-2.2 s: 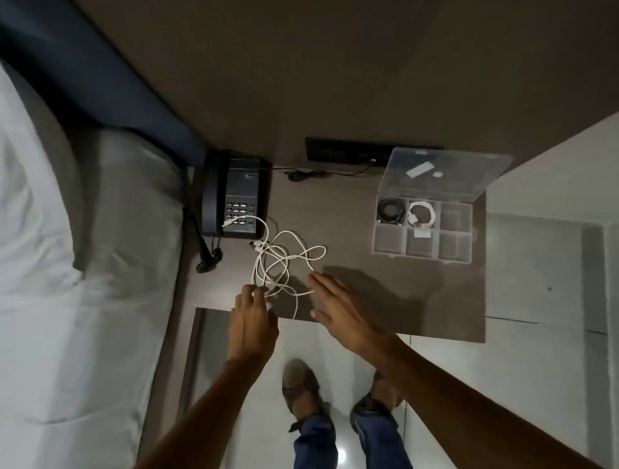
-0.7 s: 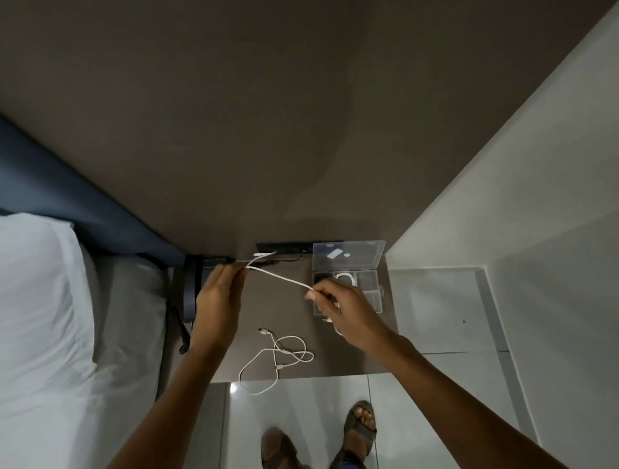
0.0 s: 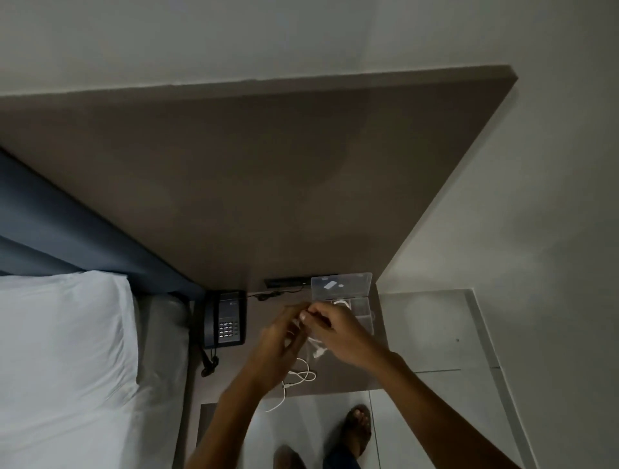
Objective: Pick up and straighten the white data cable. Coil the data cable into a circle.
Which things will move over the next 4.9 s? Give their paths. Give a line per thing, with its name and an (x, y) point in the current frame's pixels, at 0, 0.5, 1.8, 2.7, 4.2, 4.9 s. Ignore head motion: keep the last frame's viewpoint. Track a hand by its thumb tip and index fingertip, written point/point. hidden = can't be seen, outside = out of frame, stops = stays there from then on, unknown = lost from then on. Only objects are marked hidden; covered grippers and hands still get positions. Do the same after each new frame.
white data cable: (314, 342) (301, 289) (333, 286) (346, 279) (329, 289) (316, 297)
left hand: (307, 329)/(316, 309) (249, 278)/(252, 280) (284, 280)/(298, 281) (331, 311)/(337, 327) (315, 271)/(301, 296) (306, 259)/(297, 279)
right hand: (303, 316)/(302, 322) (351, 298)/(354, 322) (367, 254)/(358, 236) (352, 255)/(335, 239) (350, 256)/(358, 286) (312, 269)/(309, 315)

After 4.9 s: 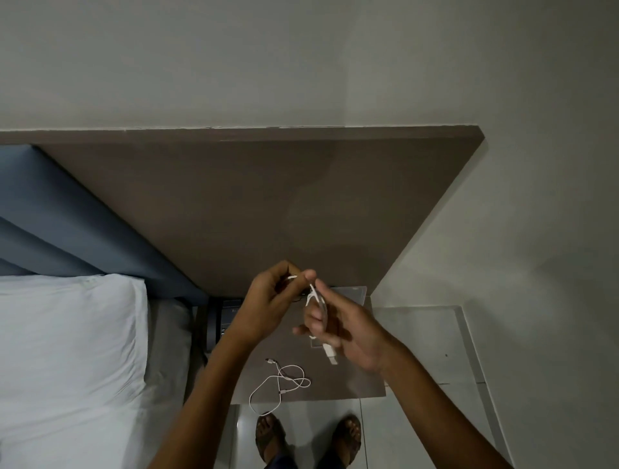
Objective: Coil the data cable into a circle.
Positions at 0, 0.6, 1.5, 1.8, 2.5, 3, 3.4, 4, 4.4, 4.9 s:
white data cable: (317, 306) (326, 281) (324, 281) (324, 288) (326, 290) (328, 292) (331, 299) (321, 302) (323, 298) (327, 296)
left hand: (311, 274)/(303, 290) (316, 292)/(331, 289) (307, 289)/(317, 284) (312, 295)/(321, 294) (315, 292)/(313, 282) (324, 303)/(318, 292) (323, 307)/(318, 299) (330, 312)/(318, 293) (335, 315)/(328, 290) (330, 309)/(331, 293)
right hand: (316, 282)/(313, 319) (340, 260)/(356, 258) (334, 252)/(352, 285) (333, 262)/(351, 298) (330, 262)/(346, 295) (335, 272)/(348, 308) (336, 278)/(346, 312) (329, 280)/(314, 304) (328, 274)/(324, 303) (332, 273)/(317, 288)

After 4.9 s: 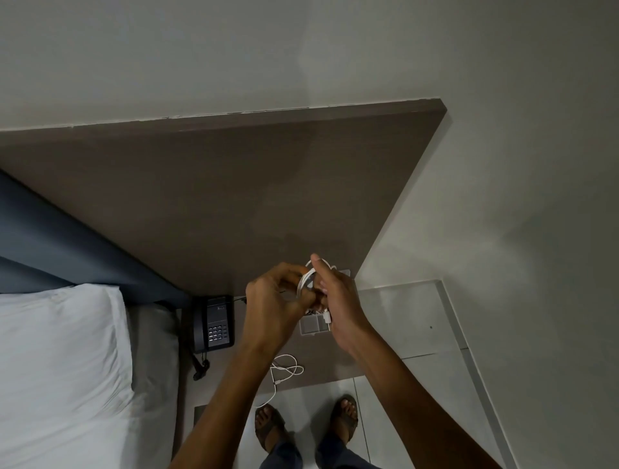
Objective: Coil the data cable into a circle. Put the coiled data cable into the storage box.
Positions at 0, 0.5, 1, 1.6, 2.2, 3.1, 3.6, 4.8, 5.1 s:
white data cable: (308, 280) (309, 283) (310, 288) (316, 277) (315, 279) (300, 290) (290, 301) (349, 309) (342, 304)
left hand: (312, 293)/(311, 277) (320, 286)/(306, 267) (326, 303)/(315, 281) (318, 291)/(309, 287) (319, 295)/(308, 290) (283, 290)/(290, 279) (278, 317)/(294, 288) (344, 307)/(341, 304) (338, 300)/(337, 299)
right hand: (311, 258)/(297, 274) (313, 263)/(306, 290) (314, 257)/(302, 278) (315, 255)/(304, 273) (313, 263)/(308, 285) (296, 263)/(320, 292) (292, 269)/(315, 298) (358, 301)/(353, 299) (348, 298)/(346, 303)

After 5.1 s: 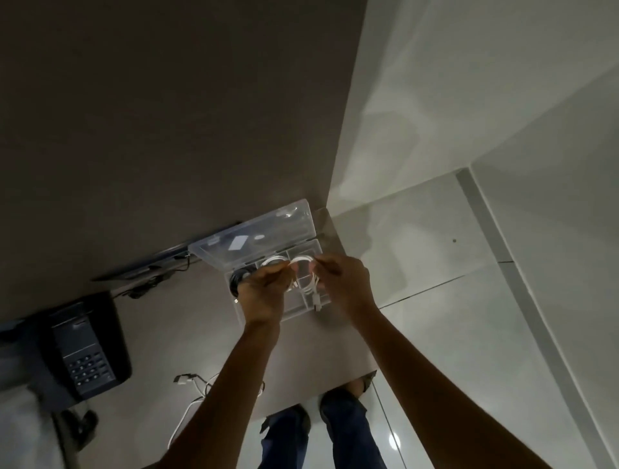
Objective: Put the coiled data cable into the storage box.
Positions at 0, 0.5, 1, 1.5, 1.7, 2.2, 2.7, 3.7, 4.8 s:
white data cable: (305, 275) (304, 261) (310, 255) (310, 251) (310, 250) (307, 253) (308, 249) (305, 250) (307, 261)
left hand: (295, 269)/(292, 269) (300, 246)/(299, 248) (303, 247)/(301, 254) (298, 252)/(303, 262) (293, 253)/(298, 263) (295, 265)/(289, 270) (307, 270)/(308, 267) (302, 259)/(300, 256) (299, 270)/(294, 261)
right hand: (314, 260)/(313, 268) (310, 249)/(316, 262) (315, 281)/(313, 269) (305, 267)/(312, 258) (304, 268)/(312, 261) (302, 259)/(310, 254) (309, 259)/(308, 260) (309, 256)/(307, 246) (313, 267)/(331, 251)

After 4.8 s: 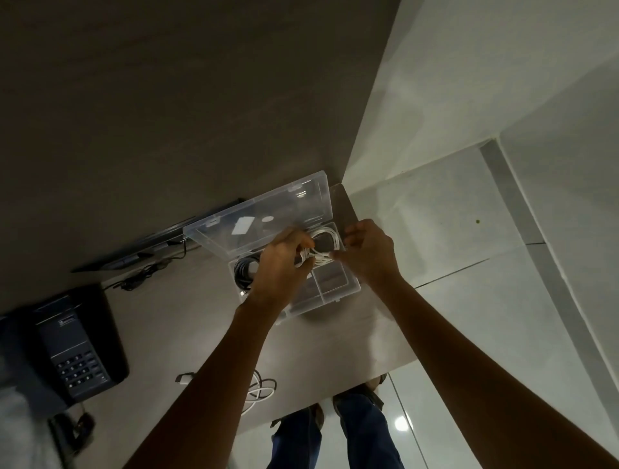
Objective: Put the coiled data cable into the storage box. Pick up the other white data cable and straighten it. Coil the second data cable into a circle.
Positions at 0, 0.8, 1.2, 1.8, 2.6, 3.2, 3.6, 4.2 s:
white data cable: (254, 390) (254, 390) (225, 407) (176, 463) outside hidden hidden hidden
left hand: (313, 255)/(307, 245) (256, 323)/(253, 320) (225, 397)/(212, 381) (179, 435)/(190, 418) outside outside unknown
right hand: (330, 252)/(349, 233) (293, 309)/(297, 299) (258, 395)/(257, 382) (196, 419)/(206, 424) outside unknown

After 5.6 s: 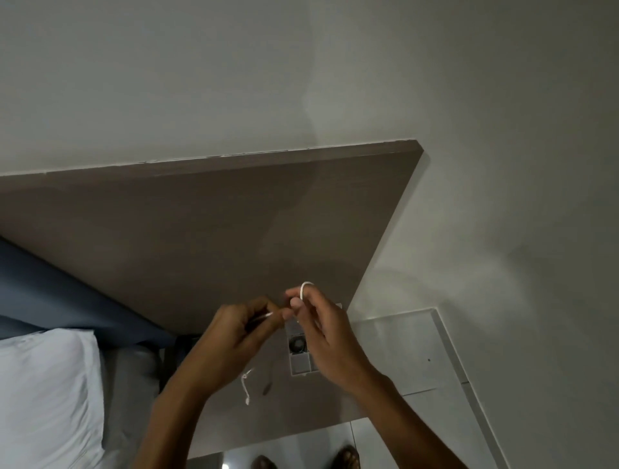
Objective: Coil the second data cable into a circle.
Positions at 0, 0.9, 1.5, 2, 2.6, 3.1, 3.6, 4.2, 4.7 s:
white data cable: (303, 293) (310, 318) (320, 294) (308, 321) (277, 367) (300, 323) (290, 341) (262, 343) (258, 346)
left hand: (289, 314)/(289, 326) (296, 319)/(295, 331) (301, 320)/(301, 333) (284, 311)/(281, 338) (275, 340)/(263, 343) (280, 328)/(300, 323) (271, 342)/(286, 334) (240, 336)/(254, 328) (239, 348)/(249, 336)
right hand: (299, 300)/(287, 305) (306, 320)/(292, 335) (311, 297)/(292, 306) (324, 303)/(326, 311) (284, 321)/(266, 385) (319, 296)/(329, 326) (312, 310)/(292, 339) (286, 334)/(260, 330) (277, 330)/(261, 332)

